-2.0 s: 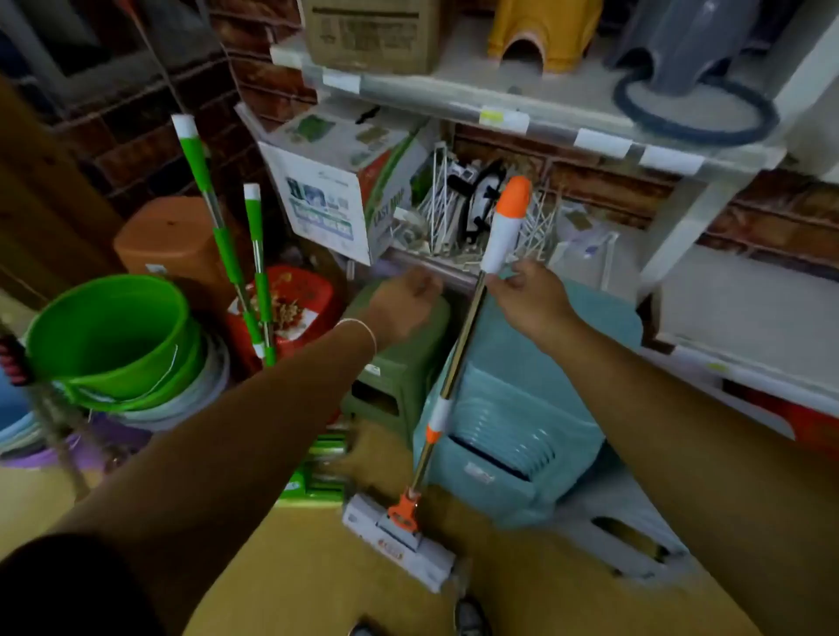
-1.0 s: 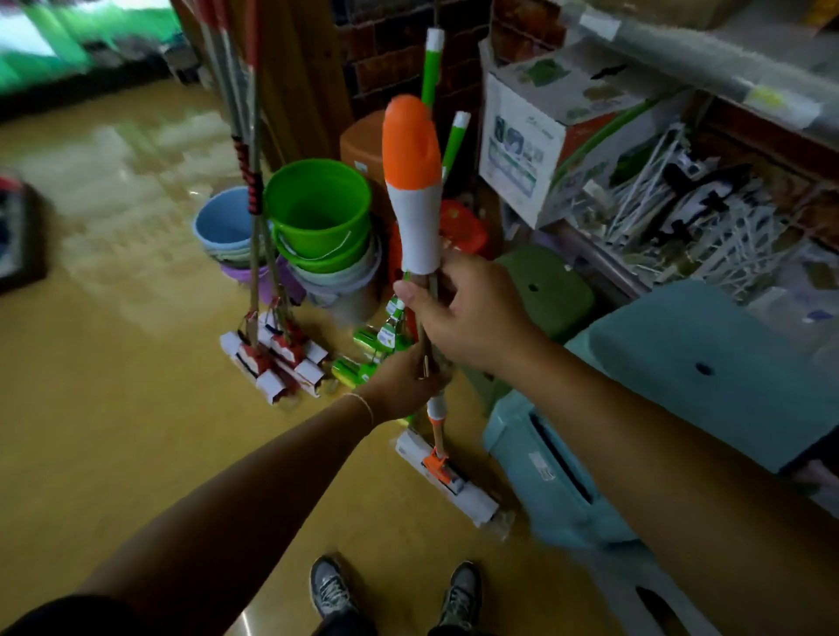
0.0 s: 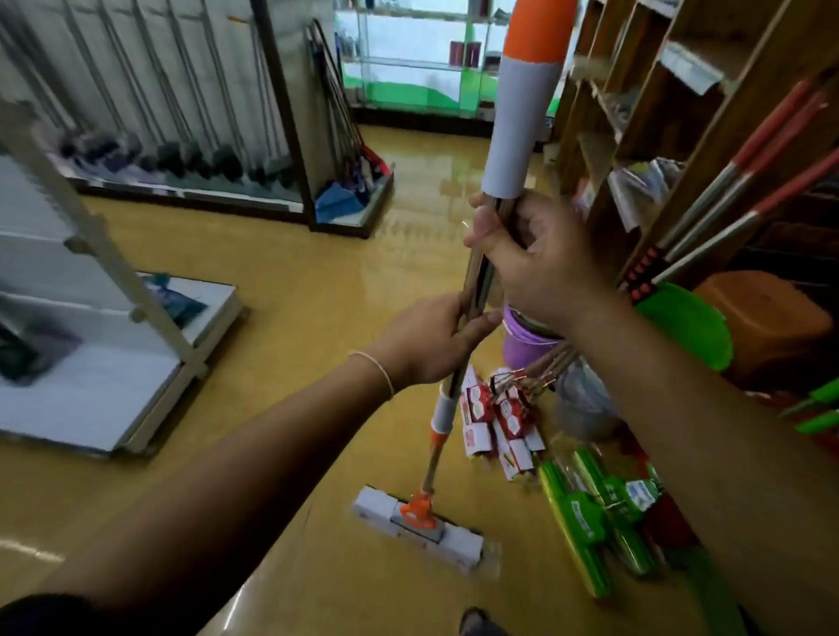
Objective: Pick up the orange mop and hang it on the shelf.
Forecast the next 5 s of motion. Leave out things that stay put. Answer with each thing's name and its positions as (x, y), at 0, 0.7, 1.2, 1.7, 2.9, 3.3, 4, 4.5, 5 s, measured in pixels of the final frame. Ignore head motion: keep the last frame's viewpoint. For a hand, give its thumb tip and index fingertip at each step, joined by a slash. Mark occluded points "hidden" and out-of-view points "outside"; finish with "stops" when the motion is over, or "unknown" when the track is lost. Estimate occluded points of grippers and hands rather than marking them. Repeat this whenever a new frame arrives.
orange and white mop: (452, 380) (354, 202) (327, 140) (285, 91) (221, 43) (173, 27) (84, 20) (27, 6) (9, 2)
left hand: (501, 311)/(473, 329) (369, 169)/(360, 169) (336, 117)/(329, 120) (300, 72)/(295, 73) (211, 20)/(212, 27) (167, 7)/(167, 17) (65, 5)/(63, 7) outside outside
right hand: (476, 203)/(478, 218) (338, 78)/(335, 90) (297, 47)/(297, 51) (267, 9)/(263, 6) outside outside outside outside outside

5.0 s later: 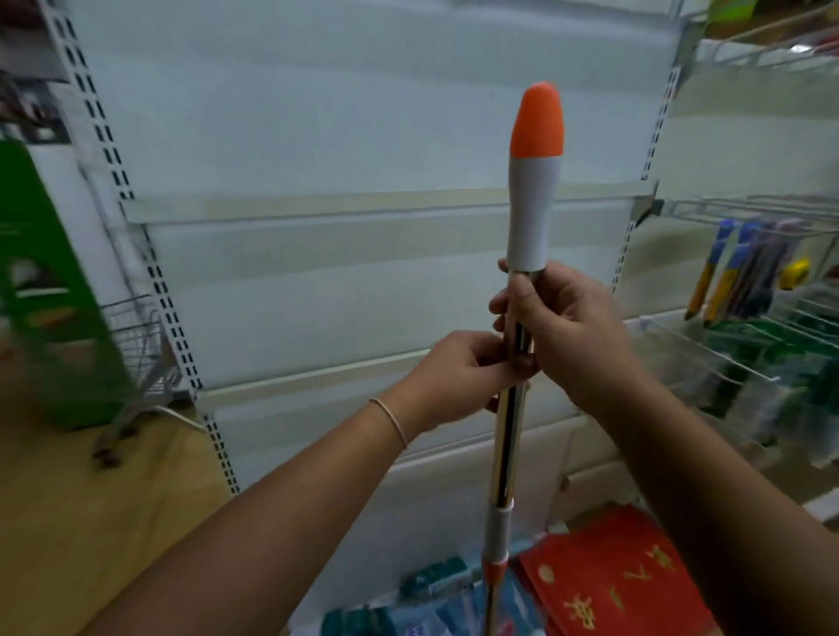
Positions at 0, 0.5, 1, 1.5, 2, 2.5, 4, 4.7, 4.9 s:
orange and white mop: (503, 479) (393, 435) (332, 411) (222, 377) (70, 334) outside (132, 290) (166, 295) (157, 301)
left hand: (529, 359)/(527, 370) (406, 316)/(410, 326) (327, 306)/(332, 318) (219, 232)/(224, 254) (65, 126)/(76, 119) outside/(8, 16) (86, 60)/(120, 102) (137, 151)/(143, 131) (57, 215)/(65, 200)
right hand: (512, 279)/(497, 281) (383, 244)/(374, 252) (285, 216)/(278, 219) (135, 82)/(119, 118) outside outside outside/(66, 37) (70, 24)/(97, 46) (77, 111)/(96, 65)

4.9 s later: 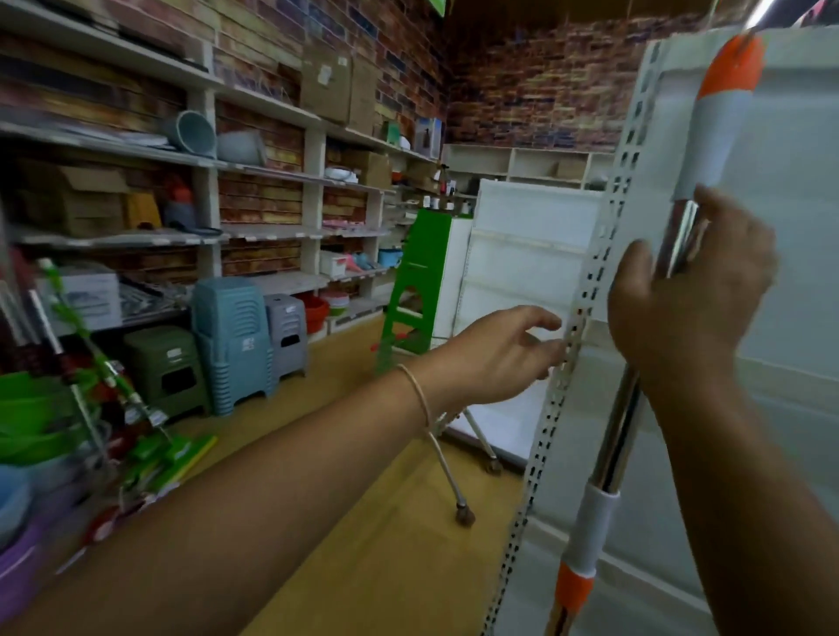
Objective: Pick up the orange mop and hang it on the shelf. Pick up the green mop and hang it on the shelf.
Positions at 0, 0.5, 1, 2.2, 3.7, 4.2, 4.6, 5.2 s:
left hand: (564, 340)/(561, 318) (235, 319)/(243, 326) (169, 328)/(176, 342) (227, 259)/(230, 264) (205, 246)/(209, 247) (150, 251)/(152, 252) (116, 270)/(118, 274) (96, 306)/(98, 312)
right hand: (645, 249)/(686, 204) (292, 314)/(303, 312) (206, 326)/(223, 327) (247, 259)/(254, 261) (226, 238)/(226, 240) (178, 237)/(176, 240) (131, 256)/(130, 261) (95, 298)/(94, 305)

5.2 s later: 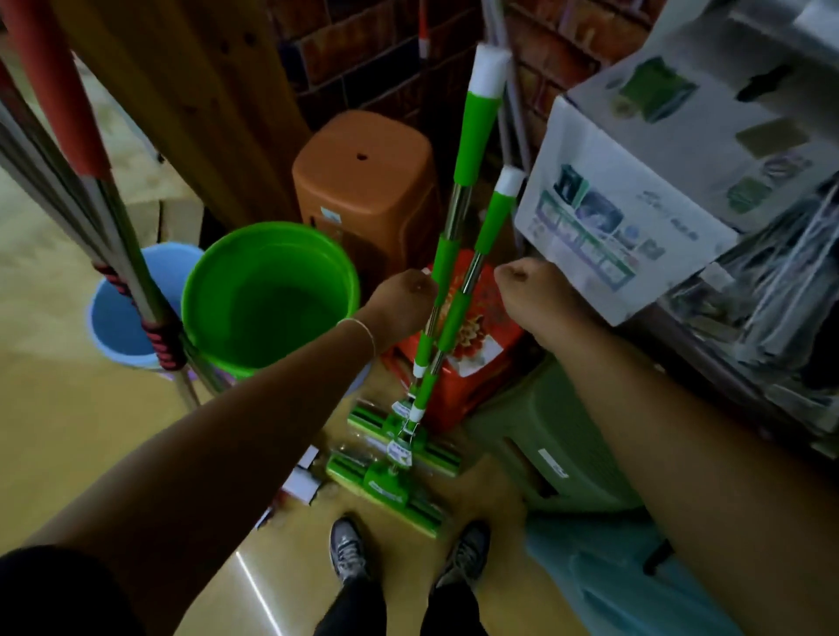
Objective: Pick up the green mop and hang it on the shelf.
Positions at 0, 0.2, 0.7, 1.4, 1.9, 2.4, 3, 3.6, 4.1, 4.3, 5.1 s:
green sponge mop: (452, 325) (452, 325) (461, 345) (437, 395) (414, 440) (355, 488) outside outside outside outside outside
left hand: (430, 289)/(430, 299) (431, 295)/(436, 305) (413, 332)/(420, 337) (391, 430)/(394, 400) (379, 563)/(386, 502) outside outside unknown
right hand: (498, 264)/(494, 271) (476, 267)/(473, 278) (459, 273)/(462, 284) (382, 391)/(396, 398) (340, 553)/(369, 536) outside unknown

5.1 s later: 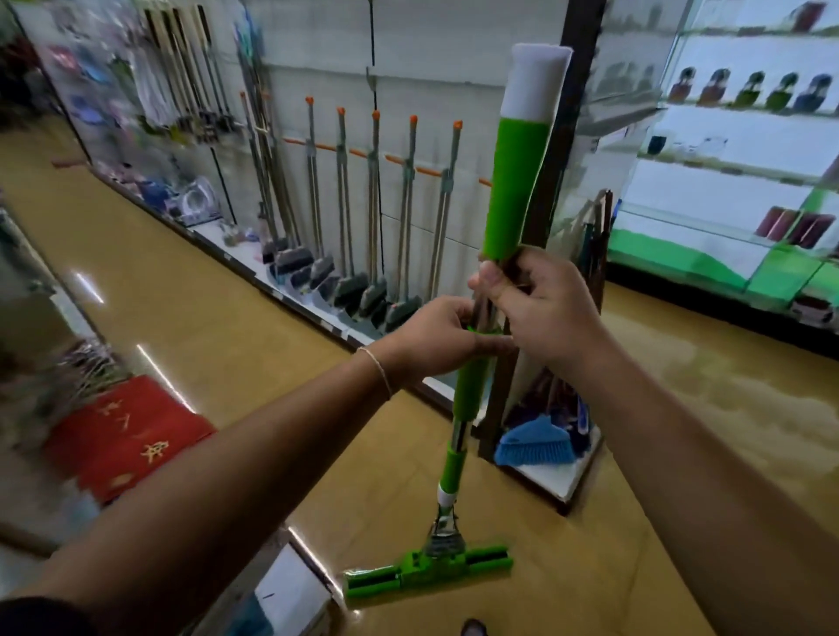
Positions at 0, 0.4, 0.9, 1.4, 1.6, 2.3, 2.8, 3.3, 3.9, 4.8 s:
green sponge mop: (471, 387) (412, 284) (346, 234) (255, 205) (212, 200) (78, 195) outside outside outside outside
left hand: (505, 340)/(493, 342) (426, 233)/(424, 243) (343, 186)/(344, 188) (251, 162)/(253, 167) (205, 161)/(208, 164) (56, 156)/(57, 160) outside outside outside outside
right hand: (481, 260)/(476, 271) (404, 188)/(404, 193) (320, 150)/(318, 152) (221, 110)/(221, 122) (173, 107)/(173, 117) (7, 99)/(12, 118) outside outside outside outside

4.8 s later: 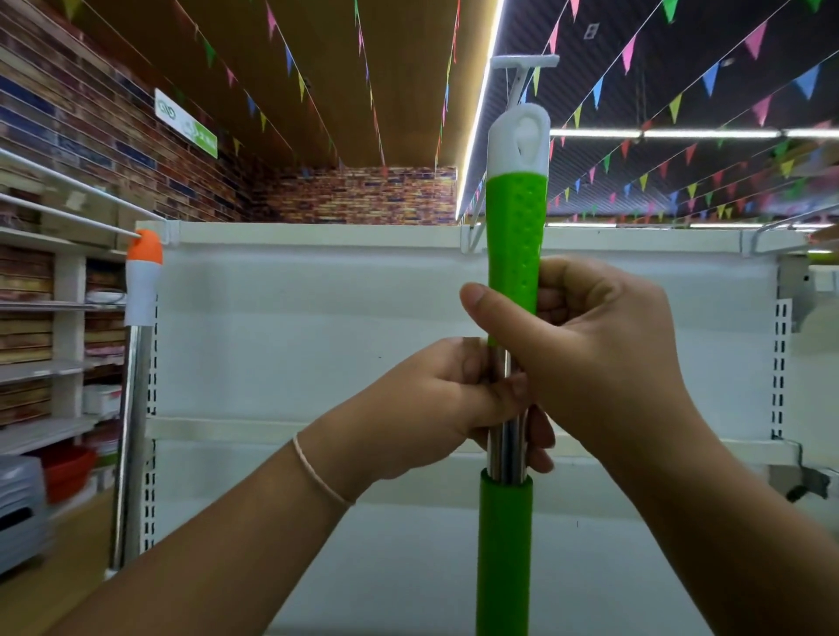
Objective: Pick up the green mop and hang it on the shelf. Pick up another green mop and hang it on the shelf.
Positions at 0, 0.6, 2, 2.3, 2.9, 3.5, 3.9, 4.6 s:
green sponge mop: (506, 505) (493, 492) (491, 489) (487, 516) hidden hidden hidden hidden
left hand: (529, 385)/(539, 398) (508, 380)/(520, 394) (471, 419)/(479, 420) (393, 464)/(400, 469) outside unknown
right hand: (472, 287)/(491, 299) (462, 302)/(479, 323) (472, 357)/(475, 389) (443, 423)/(459, 388) outside outside outside outside

